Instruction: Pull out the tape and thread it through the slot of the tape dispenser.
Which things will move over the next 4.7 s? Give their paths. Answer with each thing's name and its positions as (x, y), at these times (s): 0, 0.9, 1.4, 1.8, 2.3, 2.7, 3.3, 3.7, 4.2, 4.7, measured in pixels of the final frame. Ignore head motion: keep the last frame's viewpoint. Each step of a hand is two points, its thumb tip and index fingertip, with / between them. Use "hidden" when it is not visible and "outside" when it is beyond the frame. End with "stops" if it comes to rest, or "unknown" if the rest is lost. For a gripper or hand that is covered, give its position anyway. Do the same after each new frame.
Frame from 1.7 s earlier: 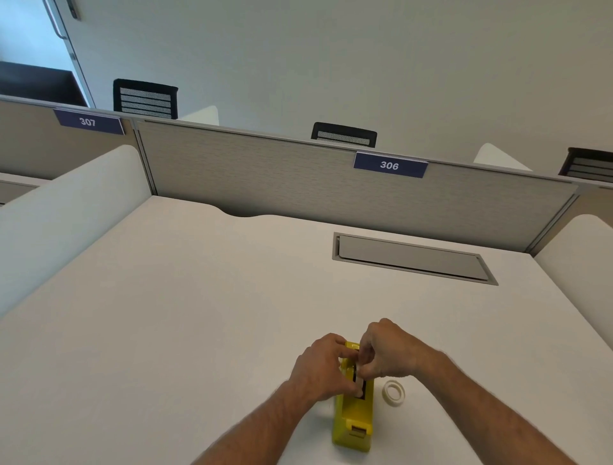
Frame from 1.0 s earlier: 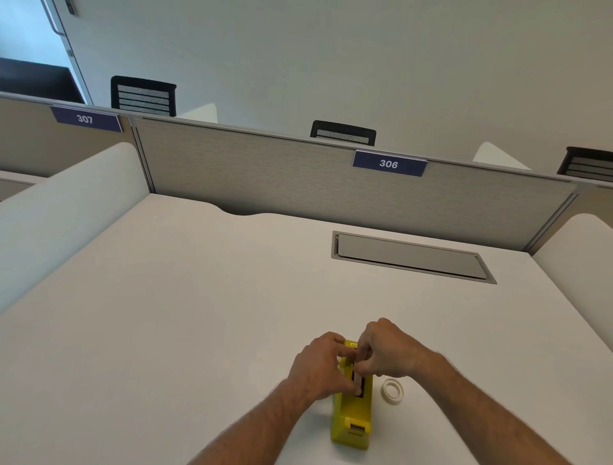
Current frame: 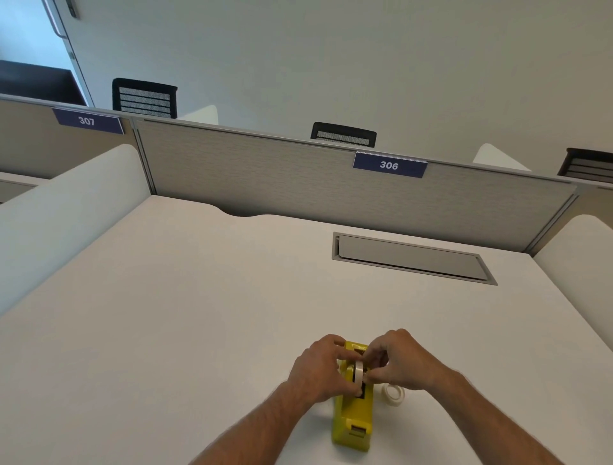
left hand: (365, 394)/(357, 352) (366, 383)/(361, 352) (363, 370)/(361, 359) (357, 370)/(358, 359) (358, 378)/(359, 358) (354, 374)/(358, 359) (361, 386)/(358, 360) (360, 380)/(359, 360) (355, 366)/(356, 357) (355, 369)/(356, 359)
right hand: (364, 379)/(360, 364) (355, 396)/(353, 359) (354, 392)/(356, 362) stops

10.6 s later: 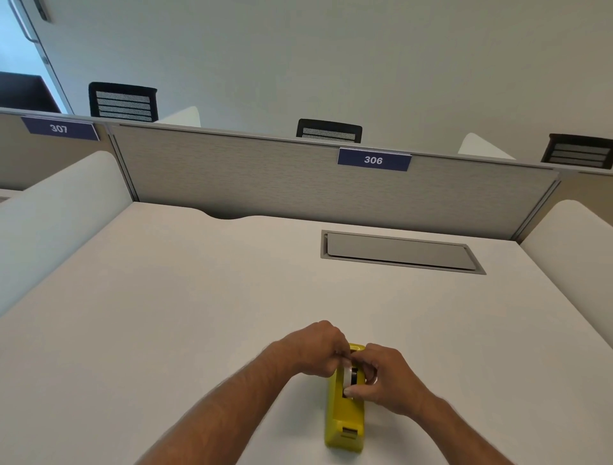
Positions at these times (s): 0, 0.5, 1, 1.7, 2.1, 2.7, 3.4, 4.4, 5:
left hand: (347, 362)/(349, 358) (345, 361)/(351, 356) (349, 366)/(351, 358) (348, 358)/(350, 355) (347, 362)/(351, 356) (347, 360)/(350, 359) (349, 360)/(348, 360) (350, 400)/(346, 395) (351, 439)/(348, 435)
right hand: (342, 392)/(345, 369) (341, 391)/(345, 370) (342, 392)/(345, 370) (341, 391)/(344, 370) (341, 392)/(344, 369) (345, 391)/(348, 371) (338, 414)/(362, 343) (341, 412)/(361, 342) (351, 411)/(361, 343)

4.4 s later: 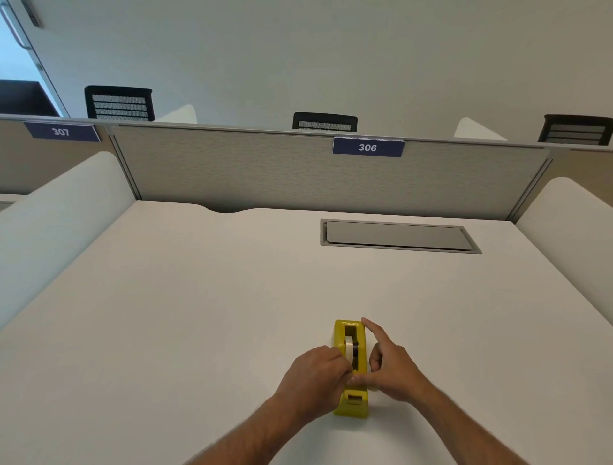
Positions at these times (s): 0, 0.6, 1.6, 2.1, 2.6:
left hand: (352, 369)/(348, 367) (354, 405)/(351, 401) (355, 427)/(354, 413) (354, 436)/(353, 420) (355, 418)/(347, 414)
right hand: (344, 382)/(361, 319) (354, 381)/(361, 319) (355, 383)/(367, 329) (353, 383)/(367, 331) (352, 381)/(367, 337)

